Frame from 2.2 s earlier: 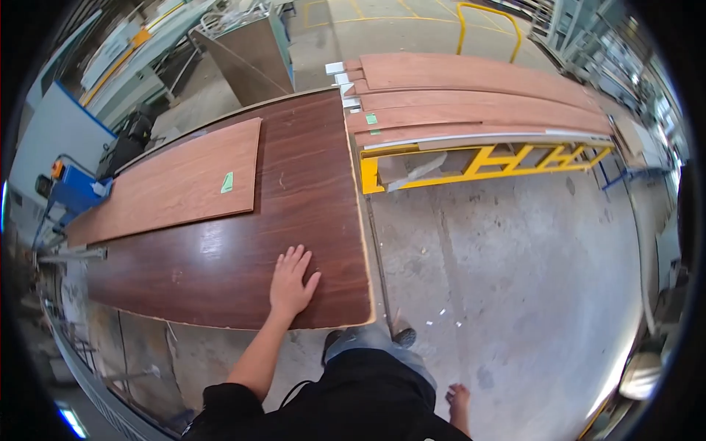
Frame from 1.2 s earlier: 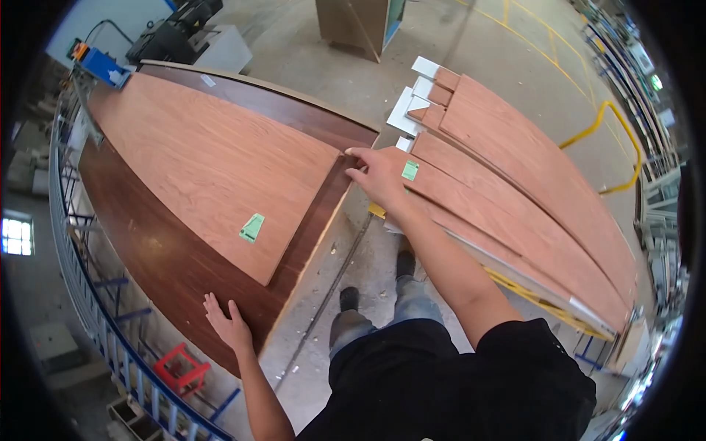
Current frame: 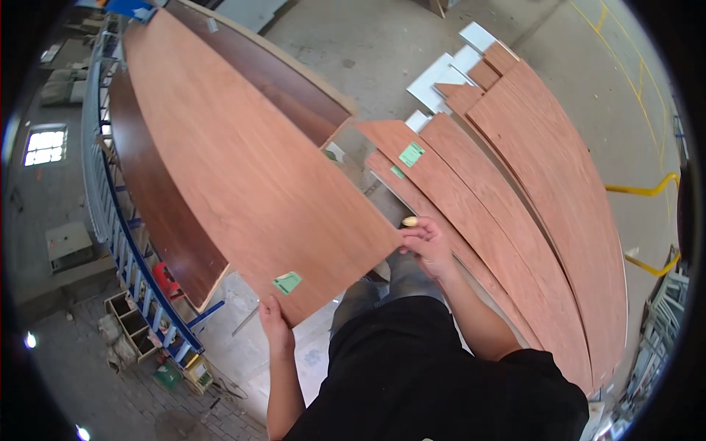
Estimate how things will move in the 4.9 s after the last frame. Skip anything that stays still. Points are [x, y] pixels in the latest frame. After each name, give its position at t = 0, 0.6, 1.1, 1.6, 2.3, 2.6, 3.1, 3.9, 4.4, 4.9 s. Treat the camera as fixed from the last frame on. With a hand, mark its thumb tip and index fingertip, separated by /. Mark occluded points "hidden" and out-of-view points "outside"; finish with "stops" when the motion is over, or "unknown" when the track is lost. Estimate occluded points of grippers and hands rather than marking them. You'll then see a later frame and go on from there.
long reddish plywood panel with green label: [243, 165] [246, 197] [294, 245] [320, 265] [317, 255] [303, 251] [268, 223] [367, 365] [383, 383] [379, 351]
left hand: [268, 297]/[272, 289] [334, 332]/[330, 316] [365, 355]/[364, 340] [377, 366]/[369, 352] [377, 367]/[381, 356] [344, 347]/[350, 335] [311, 303]/[315, 285] [335, 353]/[352, 341] [372, 388]/[390, 377] [370, 397]/[388, 386]
right hand: [406, 239]/[407, 221] [465, 259]/[465, 251] [444, 318]/[441, 308] [448, 344]/[449, 333] [460, 319]/[466, 306] [449, 333]/[458, 316] [439, 353]/[444, 335] [510, 420]/[508, 406] [542, 405]/[534, 402] [534, 389]/[540, 383]

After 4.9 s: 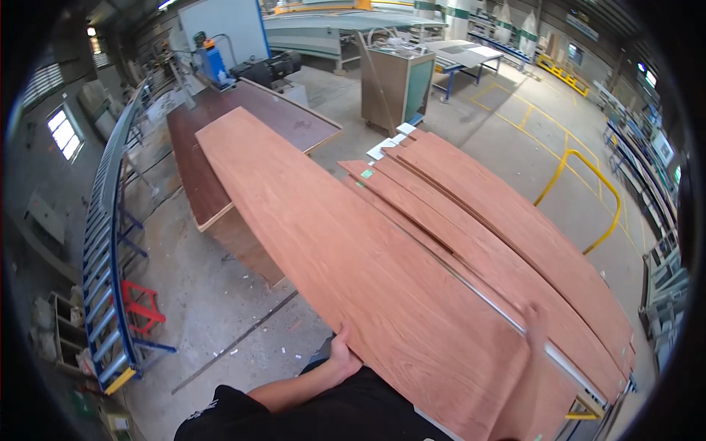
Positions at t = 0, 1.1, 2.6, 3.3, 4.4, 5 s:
long reddish plywood panel with green label: [359, 270] [418, 312] [523, 289] [534, 298] [542, 356] [564, 343]
left hand: [349, 324]/[368, 321] [282, 220]/[286, 215] [491, 321]/[492, 326] [507, 327]/[504, 331] [495, 307]/[492, 314] [486, 298]/[483, 303]
right hand: [535, 317]/[537, 310] [445, 242]/[458, 268] [604, 328]/[604, 340] [597, 328]/[598, 340] [592, 342]/[593, 345] [572, 395]/[567, 393]

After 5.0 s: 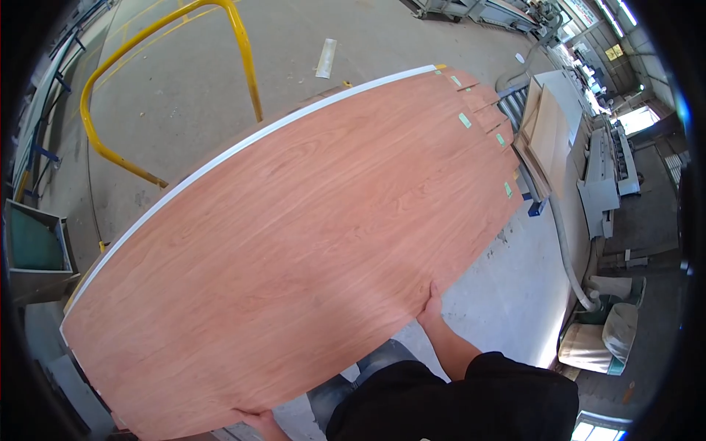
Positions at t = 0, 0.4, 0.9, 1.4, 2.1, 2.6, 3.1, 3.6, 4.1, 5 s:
long reddish plywood panel with green label: [336, 281] [325, 281] [288, 315] [256, 345] [331, 270] [321, 240] [197, 299] stops
left hand: [228, 412]/[233, 395] [234, 410]/[239, 393] [218, 413]/[218, 402] [217, 408]/[213, 410] [233, 374]/[210, 369] [267, 355]/[244, 344] [340, 392]/[336, 380] outside outside outside
right hand: [432, 282]/[421, 276] [434, 274]/[424, 269] [433, 266]/[417, 261] [433, 259]/[414, 256] [420, 264]/[436, 261] [378, 251]/[393, 230] [376, 378]/[354, 362] outside outside [138, 419]/[132, 410]

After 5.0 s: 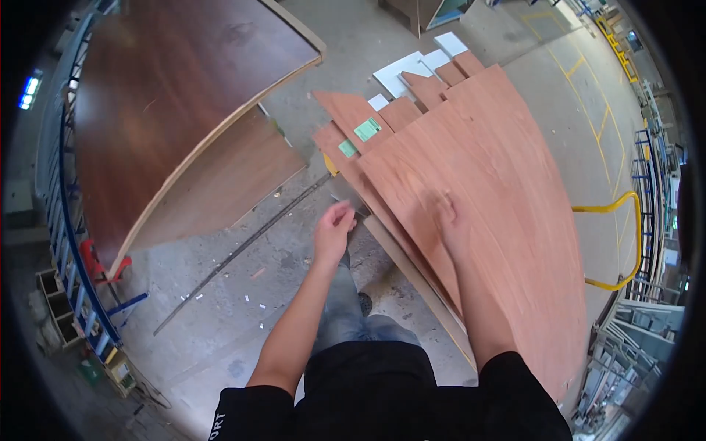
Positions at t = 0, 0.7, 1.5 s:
long reddish plywood panel with green label: [485, 270] [486, 304] [472, 304]
left hand: [353, 214]/[352, 206] [344, 189]/[343, 184] [440, 112]/[438, 109]
right hand: [440, 207]/[446, 195] [435, 180]/[444, 162] [433, 179]/[442, 166]

